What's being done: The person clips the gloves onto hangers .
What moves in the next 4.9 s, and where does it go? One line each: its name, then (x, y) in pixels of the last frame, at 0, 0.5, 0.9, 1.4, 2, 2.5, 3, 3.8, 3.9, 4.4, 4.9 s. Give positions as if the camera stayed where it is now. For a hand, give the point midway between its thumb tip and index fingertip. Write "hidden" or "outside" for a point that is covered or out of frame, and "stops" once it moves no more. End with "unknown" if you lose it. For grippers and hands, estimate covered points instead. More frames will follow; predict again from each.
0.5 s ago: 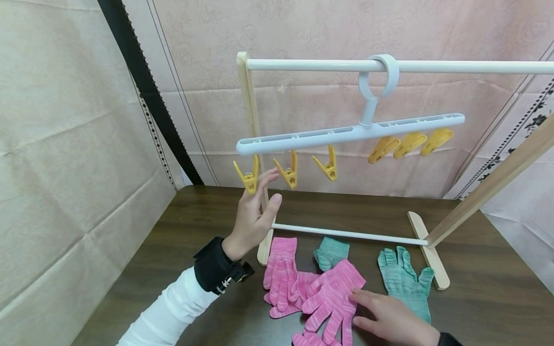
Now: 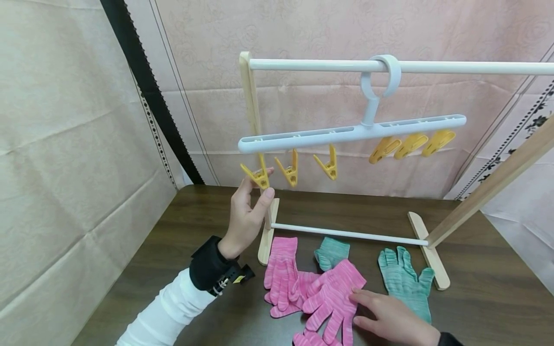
light blue hanger with yellow clips: (366, 132) (366, 131) (366, 131) (366, 131) (367, 130) (367, 129) (370, 128) (374, 124) stops
left hand: (269, 180) (266, 173) (264, 169) (255, 161) (253, 165) (259, 169) (267, 177) (280, 188) (281, 189) stops

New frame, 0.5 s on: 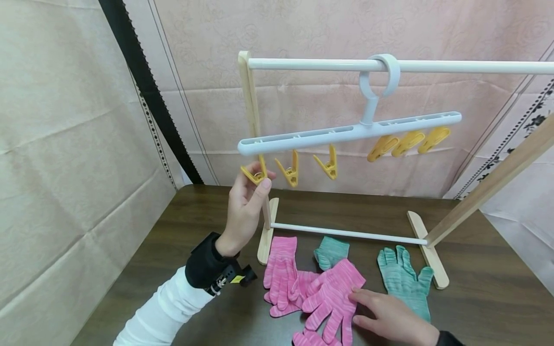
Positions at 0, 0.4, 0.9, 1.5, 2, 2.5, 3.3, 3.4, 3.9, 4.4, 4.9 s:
light blue hanger with yellow clips: (365, 131) (365, 131) (365, 131) (366, 130) (366, 129) (369, 127) (373, 123) stops
left hand: (265, 172) (263, 168) (254, 161) (252, 165) (258, 169) (266, 177) (279, 188) (280, 189) (282, 191) stops

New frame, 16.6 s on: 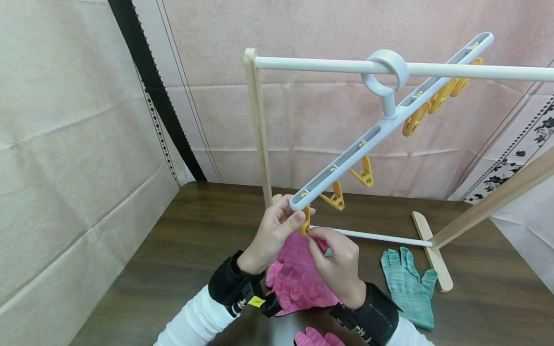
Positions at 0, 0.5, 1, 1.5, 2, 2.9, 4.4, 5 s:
light blue hanger with yellow clips: (390, 122) (389, 122) (390, 122) (390, 122) (393, 121) (380, 125) (375, 126) (374, 126)
pink knit glove: (299, 266) (300, 266) (301, 266) (301, 266) (300, 266) (292, 253) (288, 241) (288, 240)
left hand: (304, 209) (304, 208) (304, 208) (303, 209) (304, 210) (298, 213) (283, 206) (284, 208)
right hand: (306, 234) (307, 236) (305, 232) (305, 228) (301, 229) (297, 227) (306, 236) (306, 240)

